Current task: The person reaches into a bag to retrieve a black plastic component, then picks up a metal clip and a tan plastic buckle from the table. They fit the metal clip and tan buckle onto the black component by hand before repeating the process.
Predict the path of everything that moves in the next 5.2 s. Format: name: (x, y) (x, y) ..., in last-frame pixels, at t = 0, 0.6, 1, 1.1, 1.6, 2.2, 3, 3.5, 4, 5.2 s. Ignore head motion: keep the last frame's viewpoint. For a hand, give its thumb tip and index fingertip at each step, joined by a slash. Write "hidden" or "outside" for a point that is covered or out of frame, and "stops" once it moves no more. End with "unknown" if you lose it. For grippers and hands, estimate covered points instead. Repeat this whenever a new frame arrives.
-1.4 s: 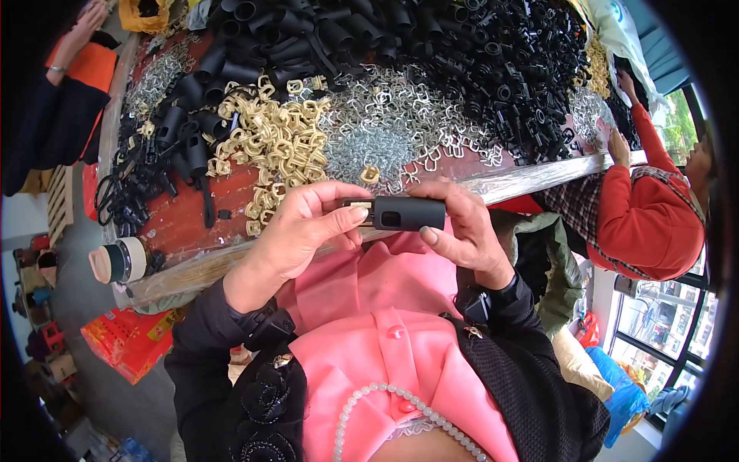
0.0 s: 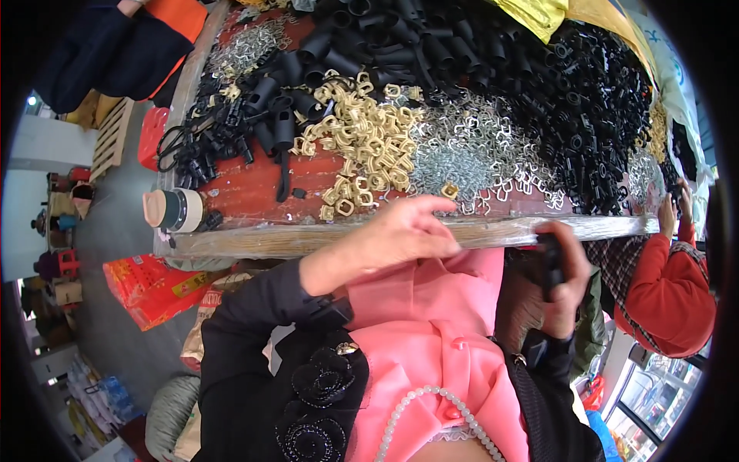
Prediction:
small black plastic component: hidden hidden hidden hidden (234, 167) (373, 191) (409, 191) (431, 199) (433, 202) (437, 191)
left hand: (449, 244)/(452, 208) (239, 159)/(242, 134) (248, 161)/(248, 144) (251, 161)/(250, 144) (226, 166)/(230, 154) (384, 198)/(386, 183) (432, 201)/(430, 194) (453, 211)/(454, 200) (454, 214)/(453, 206) (459, 198)/(455, 202)
right hand: (561, 290)/(552, 229) (593, 301)/(600, 298) (543, 230)/(545, 221) (520, 219)/(520, 210) (480, 209)/(481, 208) (472, 199)/(474, 188) (487, 187)/(493, 188) (505, 187)/(508, 185) (487, 197)/(490, 195) (471, 198)/(477, 193)

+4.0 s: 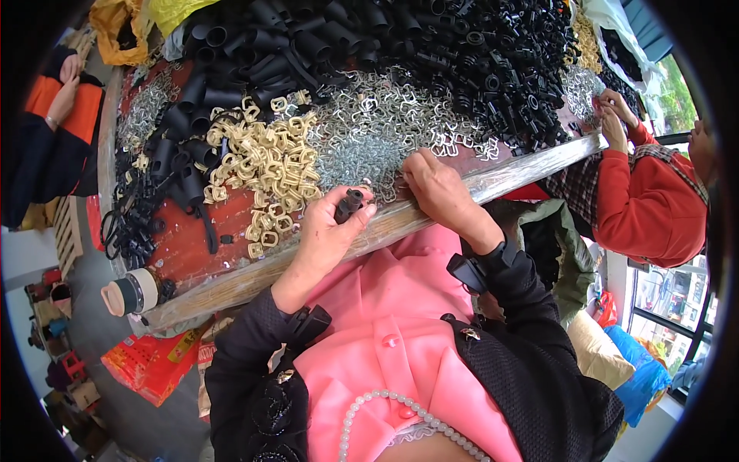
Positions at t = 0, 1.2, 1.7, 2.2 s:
small black plastic component: (348, 206) (346, 195) (345, 199) (363, 208)
small metal clip: hidden (384, 188) (374, 198) (376, 210)
left hand: (373, 209)/(371, 201) (371, 193)/(369, 197) (366, 196)/(367, 199) (355, 203)/(374, 192)
right hand: (408, 176)/(410, 173) (386, 186)/(391, 179) (385, 207)/(382, 196) (391, 220)/(389, 211)

